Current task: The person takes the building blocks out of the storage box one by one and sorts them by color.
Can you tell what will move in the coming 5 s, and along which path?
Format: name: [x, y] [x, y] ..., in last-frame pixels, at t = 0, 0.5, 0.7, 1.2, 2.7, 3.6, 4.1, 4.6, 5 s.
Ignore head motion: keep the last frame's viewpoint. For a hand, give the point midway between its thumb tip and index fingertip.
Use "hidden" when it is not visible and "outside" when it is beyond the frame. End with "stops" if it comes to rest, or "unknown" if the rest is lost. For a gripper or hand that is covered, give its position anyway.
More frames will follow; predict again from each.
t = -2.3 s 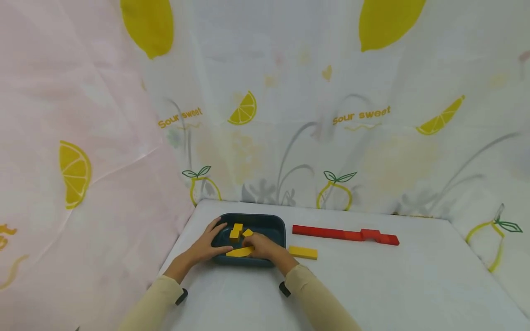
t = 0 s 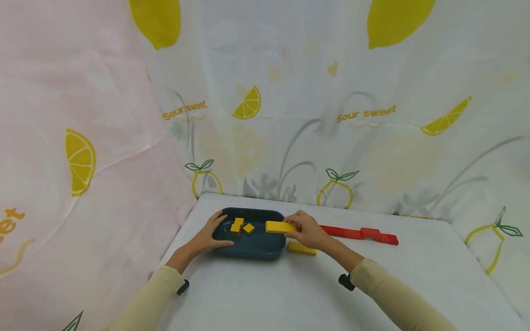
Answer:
long yellow block: [281, 227] [313, 226] [322, 233] [333, 245] [331, 252] stops
right hand: [279, 231] [312, 231] [321, 237] [331, 250] [329, 257] stops

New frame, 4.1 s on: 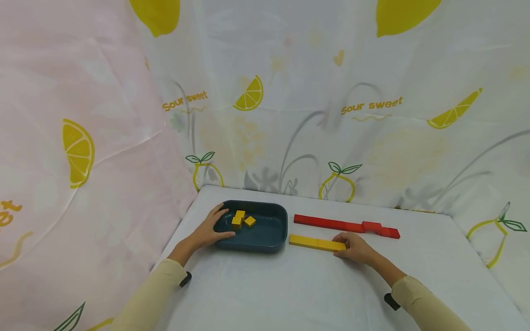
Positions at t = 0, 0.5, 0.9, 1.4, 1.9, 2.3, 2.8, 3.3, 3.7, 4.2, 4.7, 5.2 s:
right hand: [328, 250] [329, 250] [329, 250] [328, 249] [328, 250] [331, 242] [306, 227] [254, 214] [237, 211] [233, 218] stops

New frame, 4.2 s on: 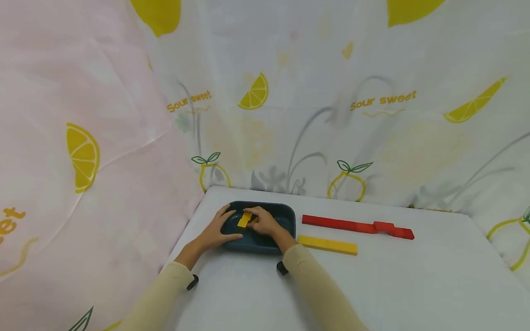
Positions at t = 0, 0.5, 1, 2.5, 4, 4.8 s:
yellow cube block: [247, 216] [244, 222] [244, 222] [247, 221] [260, 224] [291, 216]
right hand: [240, 219] [238, 224] [239, 222] [240, 223] [252, 226] [282, 219]

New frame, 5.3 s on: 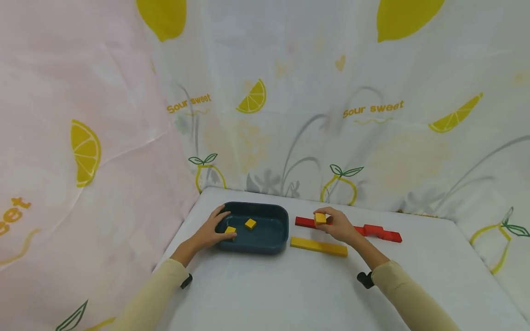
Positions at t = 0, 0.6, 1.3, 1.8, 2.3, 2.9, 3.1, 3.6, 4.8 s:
yellow cube block: [320, 219] [344, 228] [357, 239] [357, 243] [356, 247] stops
right hand: [312, 221] [335, 232] [348, 242] [347, 246] [347, 249] [347, 253] stops

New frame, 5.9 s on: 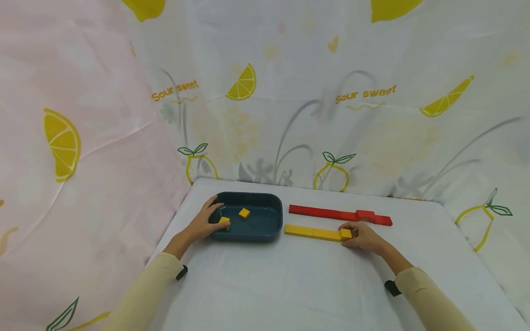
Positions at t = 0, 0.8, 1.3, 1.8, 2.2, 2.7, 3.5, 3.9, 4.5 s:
right hand: [336, 237] [338, 235] [337, 238] [330, 216] [266, 209] [227, 214] [223, 224] [223, 224] [218, 225]

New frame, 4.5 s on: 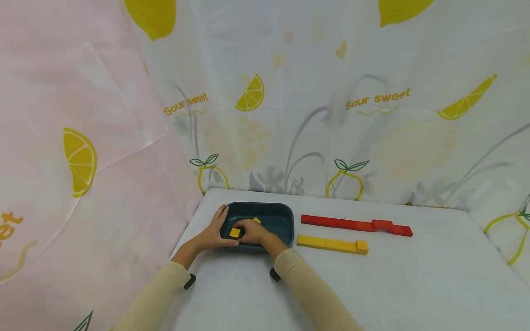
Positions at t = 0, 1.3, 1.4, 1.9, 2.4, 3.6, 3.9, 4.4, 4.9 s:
yellow cube block: [234, 233] [236, 232] [236, 231] [240, 224] [240, 226] [278, 225] [317, 224] [372, 231] [377, 247]
right hand: [229, 236] [230, 235] [230, 235] [231, 227] [232, 229] [269, 227] [308, 227] [362, 233] [368, 250]

